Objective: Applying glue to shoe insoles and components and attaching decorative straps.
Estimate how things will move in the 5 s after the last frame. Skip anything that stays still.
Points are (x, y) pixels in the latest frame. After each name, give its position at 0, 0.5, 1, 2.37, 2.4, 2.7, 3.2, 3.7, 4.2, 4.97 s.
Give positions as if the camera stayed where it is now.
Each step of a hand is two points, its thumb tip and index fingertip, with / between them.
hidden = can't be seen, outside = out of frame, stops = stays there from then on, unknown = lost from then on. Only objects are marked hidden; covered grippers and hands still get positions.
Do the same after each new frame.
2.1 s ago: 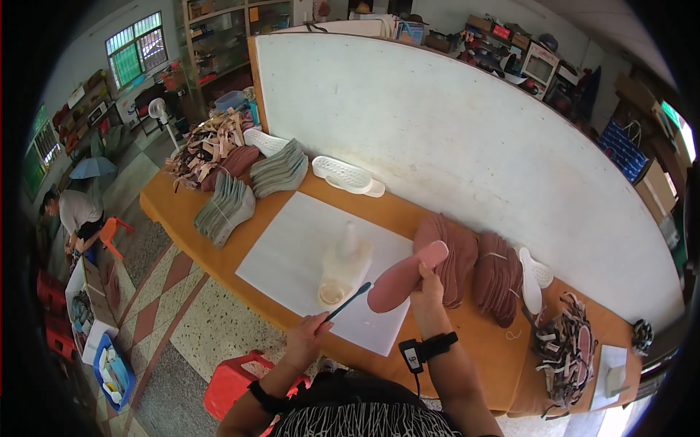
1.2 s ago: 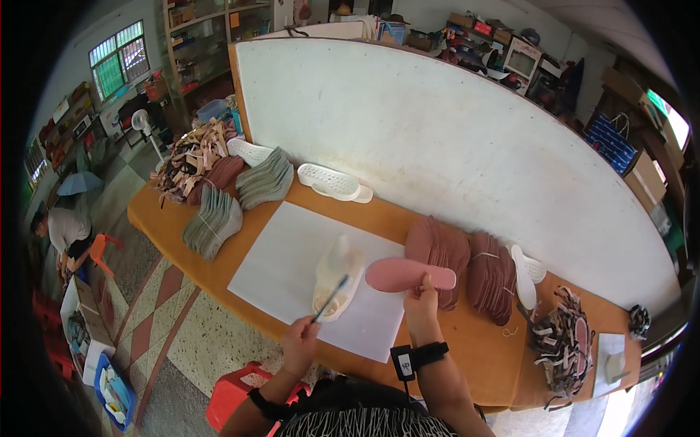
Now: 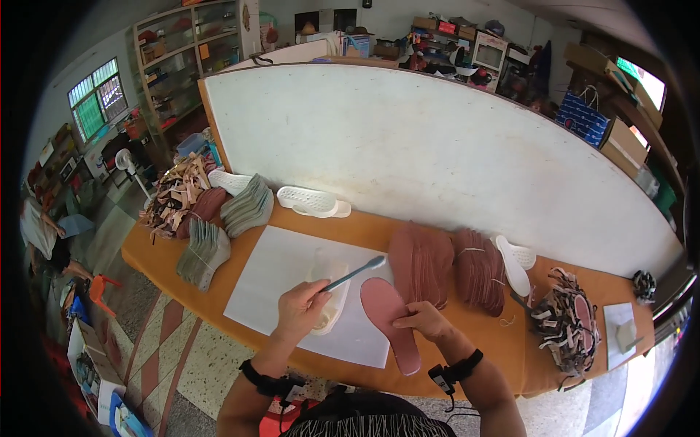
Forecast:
pink insole: (393, 323) (396, 320) (419, 311) (501, 381) (503, 381) (529, 371) (556, 397) (565, 377) (563, 337) (580, 353)
teal toothbrush: (350, 275) (353, 285) (305, 317) (313, 320) (316, 319) (308, 323) stops
black trim strap: hidden hidden hidden hidden hidden hidden hidden (555, 315) (522, 337) (540, 339)
left hand: (327, 293)/(326, 282) (332, 304)/(330, 293) (292, 341)/(289, 335) (318, 335)/(311, 317) (324, 335)/(318, 318) (452, 337)/(454, 330) (556, 327)/(558, 325) (560, 308)/(558, 306) (512, 342)/(509, 340) (513, 326)/(515, 323)
right hand: (395, 323)/(392, 320) (400, 319)/(396, 315) (427, 303)/(421, 298) (505, 379)/(509, 374) (508, 379)/(512, 374) (534, 371)/(538, 367) (559, 399)/(561, 394) (568, 380)/(567, 372) (568, 339)/(563, 330) (585, 353)/(582, 346)

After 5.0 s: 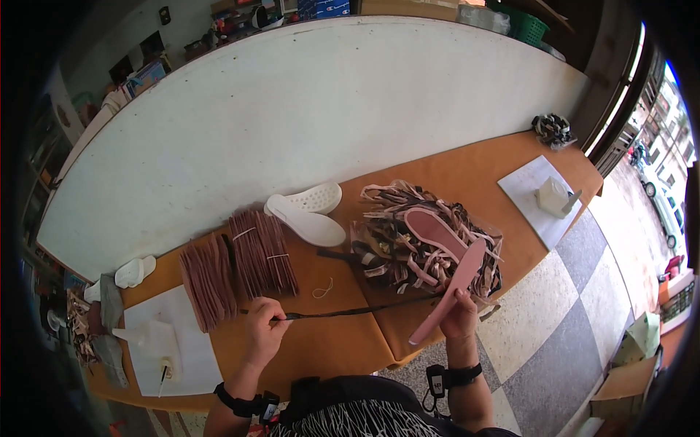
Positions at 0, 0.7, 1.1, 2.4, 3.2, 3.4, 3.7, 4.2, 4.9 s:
pink insole: (452, 292) (419, 268) (391, 287) (202, 338) (190, 350) (183, 368) (179, 382) (154, 408) (127, 395)
black trim strap: (350, 311) (280, 312) (259, 322) (217, 384) (210, 395) (201, 398) (184, 409) (163, 426) (146, 410)
left hand: (288, 318)/(280, 317) (215, 330)/(209, 330) (184, 333)/(174, 320) (184, 341)/(186, 324) (182, 353)/(173, 341) (182, 374)/(174, 367) (165, 382)/(161, 370) (146, 408)/(150, 403) (136, 398)/(133, 391)
right hand: (461, 290)/(453, 279) (429, 267)/(424, 255) (396, 288)/(396, 275) (214, 349)/(201, 338) (198, 353)/(188, 344) (189, 371)/(180, 364) (184, 387)/(177, 378) (157, 411)/(153, 404) (128, 396)/(126, 393)

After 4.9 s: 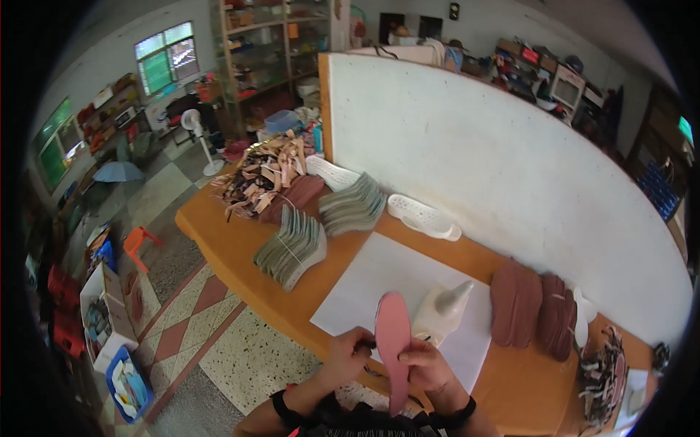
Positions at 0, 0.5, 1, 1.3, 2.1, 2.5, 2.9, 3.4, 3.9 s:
pink insole: (394, 350) (353, 303) (376, 313) (364, 310) (381, 330) (392, 329) (392, 325) (390, 323) (388, 320)
black trim strap: (372, 369) (329, 325) (334, 337) (339, 324) (338, 298) (348, 302) (341, 309) (340, 308) (334, 318)
left hand: (365, 346)/(370, 336) (340, 295)/(348, 289) (361, 310)/(367, 306) (373, 293)/(380, 287) (379, 272)/(385, 275) (388, 267)/(399, 271) (392, 265)/(402, 273) (390, 260)/(398, 270) (381, 273)/(389, 274)
right hand: (404, 355)/(388, 343) (357, 312)/(354, 302) (382, 328)/(378, 313) (369, 323)/(367, 304) (386, 334)/(385, 326) (398, 336)/(395, 328) (399, 329)/(396, 321) (396, 327)/(394, 321) (394, 327)/(390, 319)

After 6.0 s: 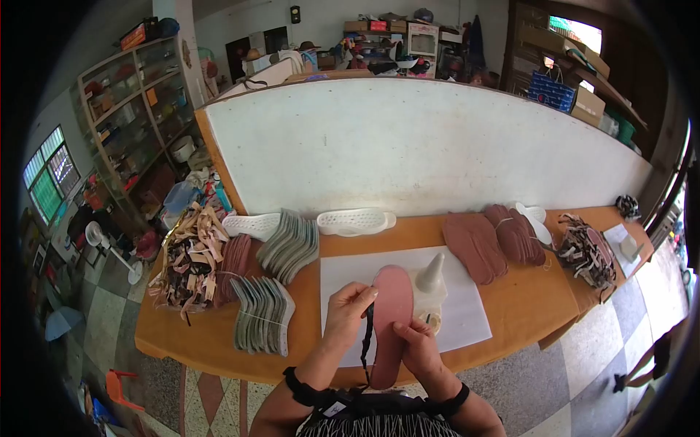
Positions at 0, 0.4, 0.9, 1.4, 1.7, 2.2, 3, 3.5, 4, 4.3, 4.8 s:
pink insole: (392, 323) (403, 317) (414, 316) (411, 316) (411, 319) (406, 321) (425, 314) (429, 311) (428, 311) (434, 308) (452, 304)
black trim strap: (367, 333) (377, 333) (384, 334) (390, 324) (399, 310) (386, 332) (395, 322) (400, 325) (410, 319) (415, 316) (421, 319)
left hand: (373, 290)/(374, 297) (376, 297)/(383, 295) (394, 311)/(394, 314) (396, 314)/(392, 318) (398, 318)/(394, 318) (398, 306)/(388, 310) (390, 318)/(394, 313) (398, 323)/(399, 324) (407, 325)/(403, 324) (410, 322)/(406, 321) (408, 319)/(408, 319)
right hand: (398, 325)/(390, 318) (410, 318)/(404, 311) (421, 316)/(417, 306) (417, 317)/(415, 308) (410, 317)/(411, 304) (400, 320)/(401, 308) (430, 306)/(420, 297) (430, 305)/(427, 296) (438, 304)/(427, 295) (427, 308)/(420, 300) (443, 302)/(443, 299)

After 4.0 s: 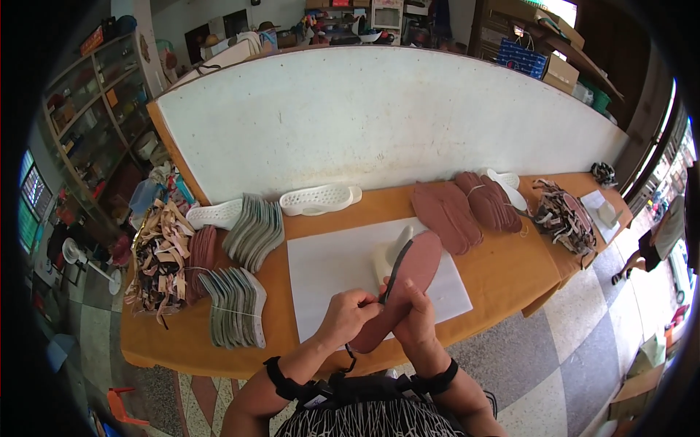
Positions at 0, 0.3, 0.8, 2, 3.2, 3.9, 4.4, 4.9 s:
pink insole: (400, 290) (406, 286) (425, 281) (437, 275) (441, 281) (443, 281) (460, 272) (463, 271)
black trim strap: (382, 299) (386, 296) (393, 299) (398, 298) (404, 301) (406, 299) (415, 296) (419, 294)
left hand: (379, 306)/(375, 305) (382, 303)/(378, 302) (379, 300)/(380, 300) (377, 305)/(375, 304) (379, 306)/(379, 308) (394, 315)/(396, 304) (387, 302)/(395, 307) (385, 306)/(382, 302)
right hand: (409, 282)/(397, 273) (398, 287)/(390, 278) (415, 279)/(415, 276) (425, 278)/(422, 272) (437, 280)/(430, 282) (420, 287)/(414, 285) (437, 277)/(436, 277) (439, 278)/(435, 275)

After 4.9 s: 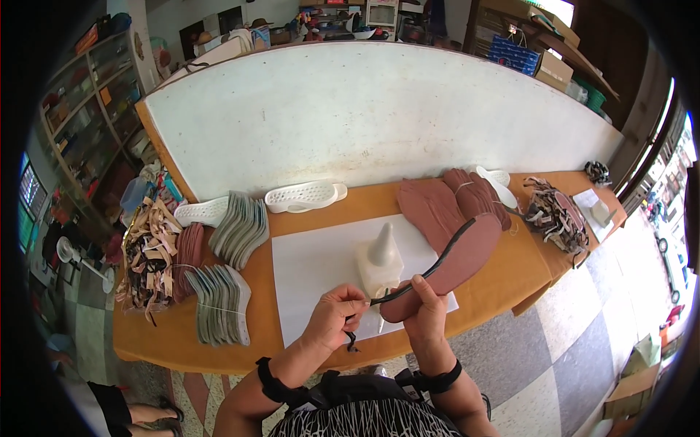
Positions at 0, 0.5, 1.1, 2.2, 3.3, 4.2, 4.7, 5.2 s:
pink insole: (444, 270) (454, 273) (450, 271) (389, 300) (395, 308) (375, 314) stops
black trim strap: (398, 293) (403, 292) (402, 283) (354, 290) (359, 302) (368, 273) (372, 267) (375, 274)
left hand: (363, 304)/(360, 300) (367, 300)/(366, 297) (383, 299)/(386, 298) (342, 289)/(346, 285) (343, 299)/(337, 302) (350, 283)/(350, 284) (356, 283)/(358, 284) (354, 284)/(359, 292)
right hand: (418, 277)/(415, 274) (427, 280)/(421, 280) (435, 268)/(426, 271) (364, 302)/(371, 300) (368, 312)/(377, 307) (374, 287)/(372, 285) (377, 282)/(376, 277) (381, 279)/(379, 274)

